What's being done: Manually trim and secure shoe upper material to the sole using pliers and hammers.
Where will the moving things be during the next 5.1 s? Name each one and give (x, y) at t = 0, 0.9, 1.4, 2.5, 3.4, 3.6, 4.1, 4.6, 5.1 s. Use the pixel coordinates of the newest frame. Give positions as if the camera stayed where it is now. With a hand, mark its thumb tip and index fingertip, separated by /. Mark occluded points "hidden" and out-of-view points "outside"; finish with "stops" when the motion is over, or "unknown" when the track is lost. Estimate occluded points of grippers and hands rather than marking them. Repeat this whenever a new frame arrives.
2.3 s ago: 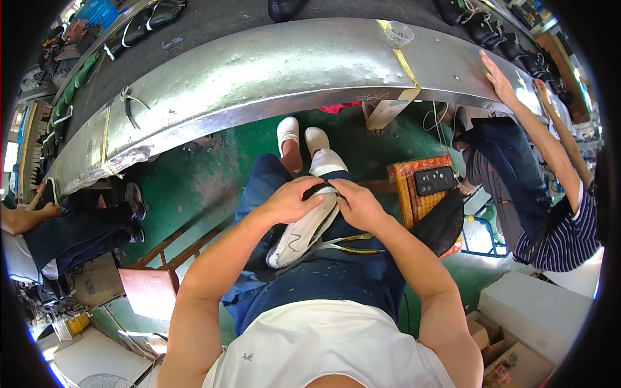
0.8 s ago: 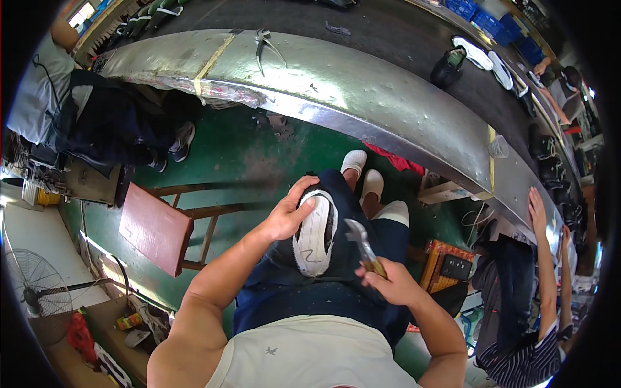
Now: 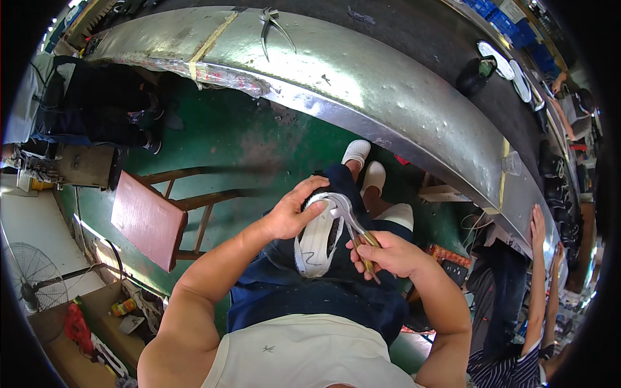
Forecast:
black ankle boot with white insole: (317, 236) (322, 241) (321, 235) (361, 251) (367, 247) (359, 242) (361, 235) (369, 243) (364, 236)
lasting pliers with yellowish handles: (355, 231) (351, 233) (358, 207) (380, 267) (377, 259) (366, 257) (376, 251) (387, 243) (403, 248)
left hand: (321, 204)/(327, 184) (329, 208)/(330, 186) (323, 214)/(328, 184) (347, 254)/(369, 238) (357, 244)/(356, 231) (338, 222)/(346, 226) (345, 218)/(345, 217) (360, 240)/(367, 218) (362, 242)/(372, 221)
right hand: (356, 249)/(349, 251) (355, 264)/(356, 255) (352, 241)/(351, 237) (364, 267)/(370, 255) (386, 285)/(395, 278) (369, 279)/(378, 274) (382, 272)/(388, 260) (391, 267)/(390, 264) (402, 269)/(397, 267)

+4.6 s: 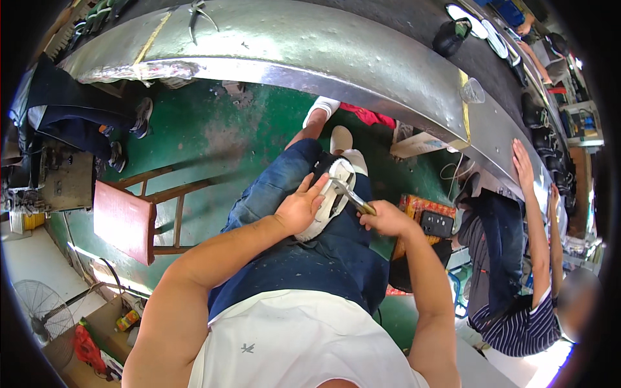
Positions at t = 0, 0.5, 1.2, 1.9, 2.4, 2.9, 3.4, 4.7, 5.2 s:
black ankle boot with white insole: (330, 199) (323, 193) (324, 198) (343, 190) (337, 201) (335, 204) (337, 204) (340, 203) (333, 191)
lasting pliers with yellowish handles: (353, 198) (369, 200) (333, 202) (377, 219) (363, 229) (365, 223) (364, 220) (362, 216) (353, 217)
left hand: (319, 197)/(323, 174) (321, 199)/(328, 176) (314, 212)/(301, 180) (375, 166)/(367, 138) (330, 169)/(335, 187) (329, 172)/(332, 187) (332, 171)/(331, 186) (327, 196)/(327, 186) (326, 217)/(317, 178)
right hand: (361, 222)/(361, 219) (371, 222)/(367, 222) (341, 215)/(346, 224) (370, 230)/(363, 230) (362, 250)/(357, 245) (366, 237)/(358, 232) (362, 232)/(355, 237) (380, 234)/(386, 228) (371, 220)/(363, 206)

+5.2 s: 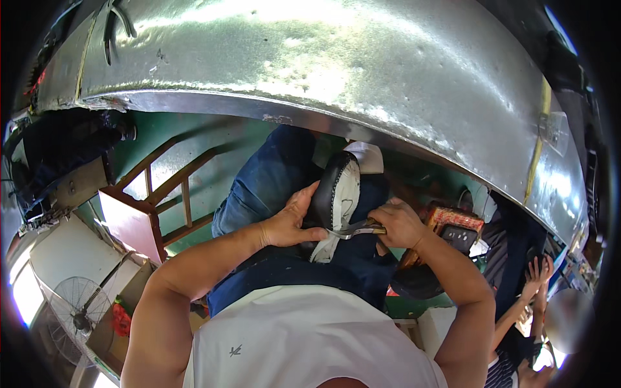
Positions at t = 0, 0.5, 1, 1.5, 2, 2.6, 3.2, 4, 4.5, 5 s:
black ankle boot with white insole: (335, 202) (342, 208) (346, 212) (342, 211) (342, 211) (335, 210) (332, 205) (340, 207) (345, 209) (345, 232)
lasting pliers with yellowish handles: (357, 230) (363, 238) (367, 229) (364, 216) (371, 178) (364, 203) (343, 233) (368, 239) (357, 226) (379, 234)
left hand: (322, 236)/(317, 181) (330, 246)/(329, 183) (340, 233)/(332, 176) (338, 221)/(349, 187) (339, 219)/(351, 189) (342, 218)/(325, 164) (336, 213)/(326, 162) (329, 232)/(314, 183) (336, 239)/(321, 178) (349, 250)/(354, 190)
right hand: (378, 234)/(371, 219) (383, 241)/(379, 223) (392, 247)/(397, 218) (358, 246)/(351, 241) (377, 204)/(374, 217) (365, 240)/(369, 242) (355, 261)/(361, 247) (367, 270)/(367, 266) (356, 263)/(359, 258) (380, 252)/(366, 252)

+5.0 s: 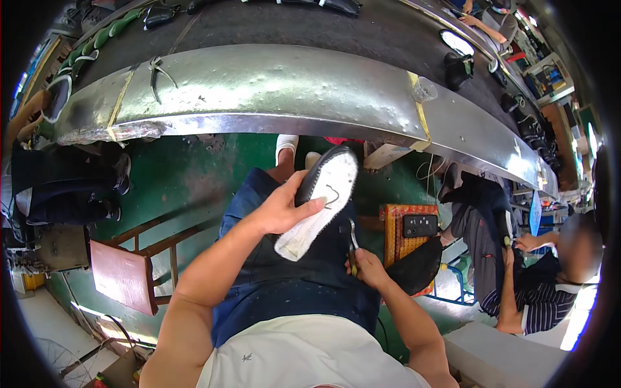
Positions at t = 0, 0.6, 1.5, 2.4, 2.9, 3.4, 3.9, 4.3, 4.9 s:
black ankle boot with white insole: (318, 202) (301, 231) (305, 141) (305, 127) (312, 130) (340, 108) (388, 40) (383, 40) (395, 41)
lasting pliers with yellowish handles: (353, 245) (332, 227) (330, 263) (349, 258) stops
dark metal pincers: (158, 76) (158, 76) (158, 76) (158, 76) (158, 76) (158, 76) (156, 66) (153, 81) (132, 89)
left hand: (323, 204)/(316, 178) (309, 237)/(307, 210) (274, 121)/(312, 124) (274, 114)/(310, 118) (291, 122)/(308, 126) (306, 98)/(322, 101) (173, 81)/(157, 70) (143, 101)/(139, 88) (139, 57)/(128, 55)
right hand: (358, 249)/(347, 259) (344, 240)/(341, 246) (337, 276)/(345, 260) (328, 161)/(338, 131) (345, 168)/(348, 164) (330, 178)/(350, 129) (374, 42)/(390, 47) (370, 48)/(384, 61) (369, 55)/(378, 68)

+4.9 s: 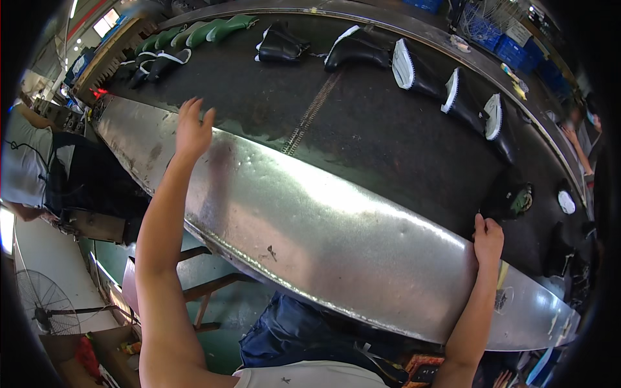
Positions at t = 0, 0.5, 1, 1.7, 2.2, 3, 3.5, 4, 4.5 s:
lasting pliers with yellowish handles: (378, 361) (378, 361) (378, 361) (378, 361) (334, 361) (355, 352) (329, 344) (333, 343) (336, 327)
dark metal pincers: (196, 158) (176, 159) stops
black ankle boot with white insole: (280, 46) (280, 46) (291, 69) (271, 204) (319, 364) (317, 374) (288, 379) (292, 377) (293, 376)
left hand: (211, 111)/(199, 99) (265, 44)/(251, 50) (277, 61)/(277, 64) (265, 230)/(249, 165) (299, 376)/(302, 332) (336, 360)/(347, 340) (291, 364)/(297, 342) (295, 364)/(302, 344) (294, 360)/(303, 340)
right hand: (479, 215)/(479, 232) (476, 223)/(477, 233) (468, 216)/(471, 225) (446, 256)/(466, 245) outside outside outside/(309, 384) outside/(322, 385) outside/(317, 380)

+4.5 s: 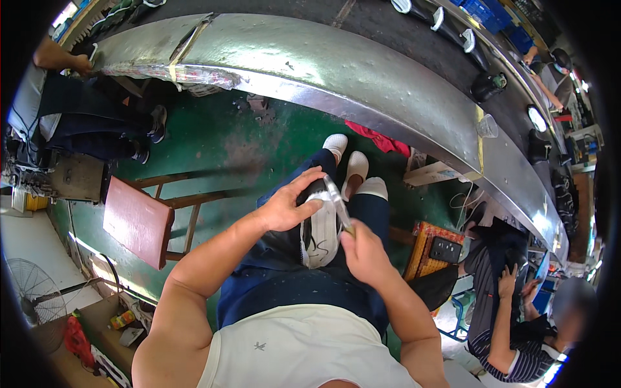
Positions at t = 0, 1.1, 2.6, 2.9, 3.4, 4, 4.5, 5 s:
lasting pliers with yellowish handles: (340, 206) (374, 234) (355, 237) (355, 240) (368, 233) (365, 204) (359, 220) (362, 226)
black ankle boot with white insole: (318, 226) (351, 232) (347, 224) (346, 221) (354, 222) (346, 224) stops
left hand: (316, 203)/(322, 174) (327, 246)/(337, 204) (325, 210)/(329, 211) (329, 212)/(326, 205) (344, 230)/(343, 207) (343, 229)/(350, 207) (334, 238)/(323, 215) (337, 244)/(326, 218)
right hand: (345, 236)/(347, 225) (358, 248)/(362, 235) (366, 254)/(373, 247) (367, 261)/(369, 250) (376, 246)/(380, 239) (371, 217)/(378, 220) (372, 236)/(373, 244) (368, 245)/(368, 252)

